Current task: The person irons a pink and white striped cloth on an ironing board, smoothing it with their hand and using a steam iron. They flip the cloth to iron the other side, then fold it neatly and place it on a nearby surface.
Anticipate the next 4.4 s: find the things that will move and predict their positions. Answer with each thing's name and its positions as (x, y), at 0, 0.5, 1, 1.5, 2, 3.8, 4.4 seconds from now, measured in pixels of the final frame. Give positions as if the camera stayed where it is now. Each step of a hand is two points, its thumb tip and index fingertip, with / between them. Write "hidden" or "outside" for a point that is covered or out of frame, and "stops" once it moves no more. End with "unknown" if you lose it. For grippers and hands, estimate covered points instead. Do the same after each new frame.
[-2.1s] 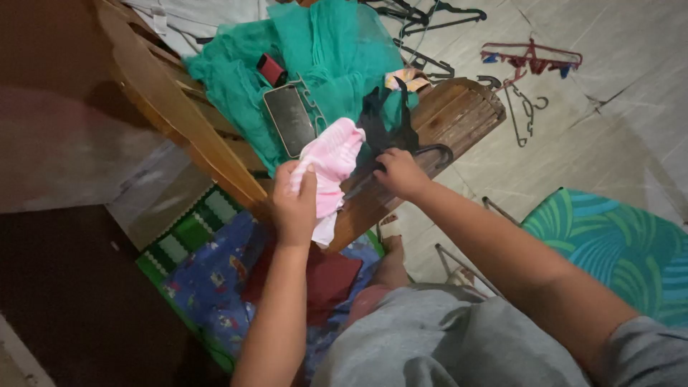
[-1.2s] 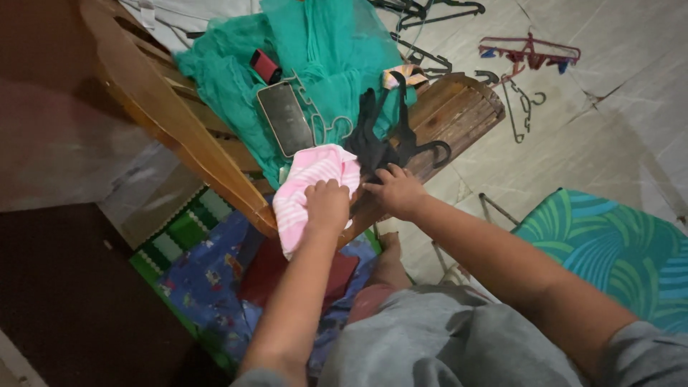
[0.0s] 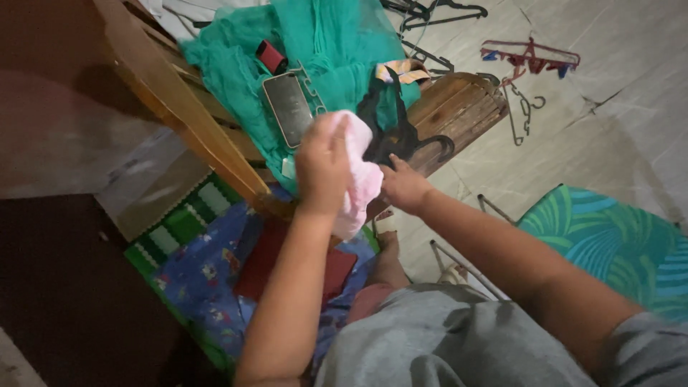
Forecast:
pink and white striped cloth: (355, 177) (316, 185) (339, 185) (298, 179) (341, 334) outside (561, 330)
left hand: (341, 124)/(340, 120) (345, 195)/(351, 184) (346, 158)/(349, 150) (209, 150)/(193, 150) outside (591, 257)/(600, 260) (505, 271)/(516, 264)
right hand: (385, 196)/(369, 181) (388, 194)/(365, 184) (387, 203)/(365, 194) (383, 201)/(363, 194) (380, 214)/(356, 188) unknown

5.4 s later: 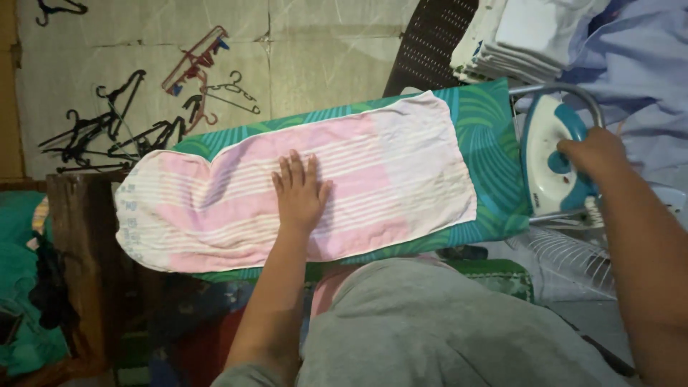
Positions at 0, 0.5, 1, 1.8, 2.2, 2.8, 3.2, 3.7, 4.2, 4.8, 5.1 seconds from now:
pink and white striped cloth: (306, 189) (290, 204) (283, 200) stops
white and teal steam iron: (557, 156) (432, 182) (426, 173) (418, 160) (405, 148) (402, 147) (433, 220) (382, 174) (383, 203) (366, 149) (372, 158)
left hand: (327, 186)/(310, 159) (323, 187)/(308, 159) (345, 136)/(344, 124) (351, 112)/(347, 99) (328, 143)/(313, 117) (328, 146)/(313, 118) (328, 145)/(314, 117) (311, 172)/(302, 146) (308, 187)/(295, 157) stops
right hand: (559, 149)/(584, 148) (434, 179)/(455, 171) (419, 167)/(443, 163) (412, 157)/(435, 158) (402, 138)/(425, 137) (400, 134)/(426, 133) (431, 213)/(456, 213) (380, 168)/(406, 163) (383, 193)/(407, 189) (366, 133)/(393, 131) (373, 142)/(400, 140)

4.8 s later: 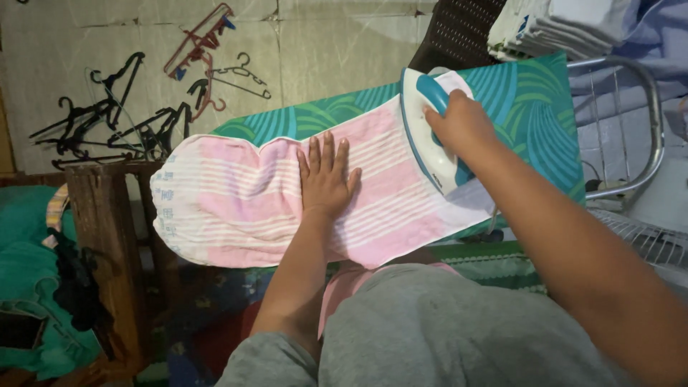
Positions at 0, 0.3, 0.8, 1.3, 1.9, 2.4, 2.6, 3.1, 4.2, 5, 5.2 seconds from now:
white and teal steam iron: (433, 129) (440, 139) (461, 158) (477, 155) (499, 183) (470, 210) (427, 194) (407, 168) (410, 211) (452, 193) (430, 145)
left hand: (358, 171)/(344, 140) (359, 173)/(344, 142) (359, 174)/(345, 142) (361, 172)/(347, 139) (363, 170)/(348, 138) (351, 180)/(345, 150) (340, 180)/(316, 153) (336, 179)/(308, 150) stops
right hand: (426, 113)/(452, 111) (434, 122)/(460, 120) (457, 137)/(481, 141) (472, 141)/(497, 141) (498, 172)/(525, 170) (467, 201)/(490, 197) (420, 185)/(446, 181) (395, 150)/(424, 151) (400, 205)/(428, 203) (444, 178)/(472, 182) (421, 130)/(451, 134)

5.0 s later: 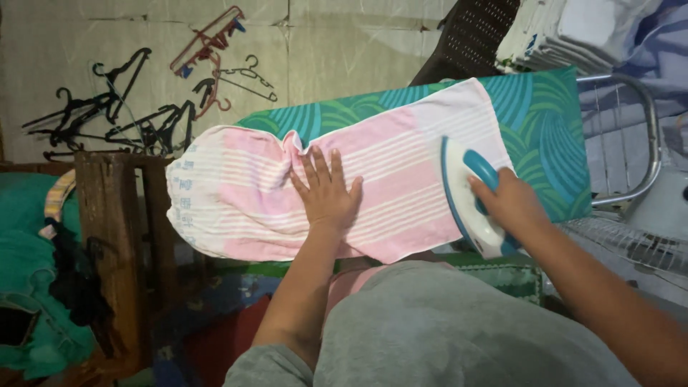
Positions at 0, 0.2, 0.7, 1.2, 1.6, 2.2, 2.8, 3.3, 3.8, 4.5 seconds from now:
pink and white striped cloth: (344, 183) (344, 183) (344, 183) (344, 183) (344, 183) (361, 178) (380, 167) (375, 158) stops
white and teal steam iron: (476, 196) (456, 148) (451, 189) (418, 150) (456, 197) (569, 191) (615, 227) (487, 194) (465, 197) (388, 222)
left hand: (360, 180)/(334, 150) (360, 180)/(334, 150) (359, 181)/(333, 150) (359, 181)/(334, 152) (362, 183)/(336, 153) (428, 161)/(428, 138) (501, 140)/(502, 106) (355, 157)/(335, 134) (317, 183)/(290, 162) (277, 191)/(252, 176)
right hand: (470, 180)/(495, 186) (449, 133)/(476, 138) (440, 176)/(466, 178) (407, 137)/(431, 135) (446, 186)/(470, 184) (573, 175)/(582, 185) (624, 209)/(625, 226) (487, 194)/(504, 185) (463, 211)/(472, 193) (384, 242)/(392, 223)

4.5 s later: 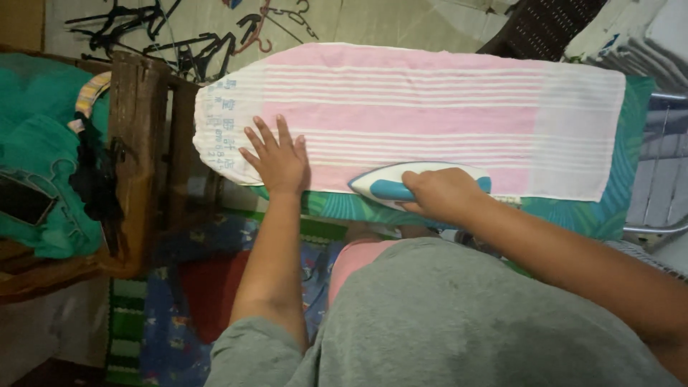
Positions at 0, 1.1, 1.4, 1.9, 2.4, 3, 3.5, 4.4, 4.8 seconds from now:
white and teal steam iron: (411, 187) (469, 170) (408, 166) (487, 149) (445, 137) (528, 161) (476, 187) (426, 180) (550, 178)
right hand: (402, 206)/(414, 190) (470, 179)/(484, 165) (404, 182)/(416, 164) (478, 147)/(504, 138) (437, 141)/(456, 125) (523, 157)/(550, 149) (473, 205)/(486, 190) (427, 195)/(435, 176) (545, 171)/(572, 164)

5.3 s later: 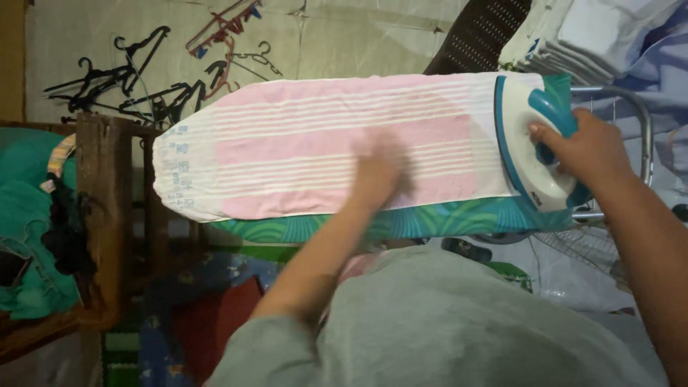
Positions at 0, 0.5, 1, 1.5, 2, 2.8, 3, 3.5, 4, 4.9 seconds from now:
pink and white striped cloth: (353, 145) (369, 160) (374, 169) (361, 171) stops
white and teal steam iron: (537, 142) (550, 142) (414, 193) (402, 161) (391, 186) (365, 159) (369, 171) (372, 154) (426, 141) (391, 132)
left hand: (397, 175)/(397, 146) (467, 248)/(478, 214) (251, 167)/(226, 151) (237, 174)/(214, 156) (247, 170)/(221, 150) stops
right hand: (532, 133)/(559, 134) (542, 137)/(577, 131) (418, 195)/(439, 181) (395, 152)/(419, 145) (381, 173)/(406, 173) (353, 145)/(379, 147) (356, 157)/(383, 158) (361, 140)/(387, 140) (424, 119)/(450, 125) (383, 112)/(406, 117)

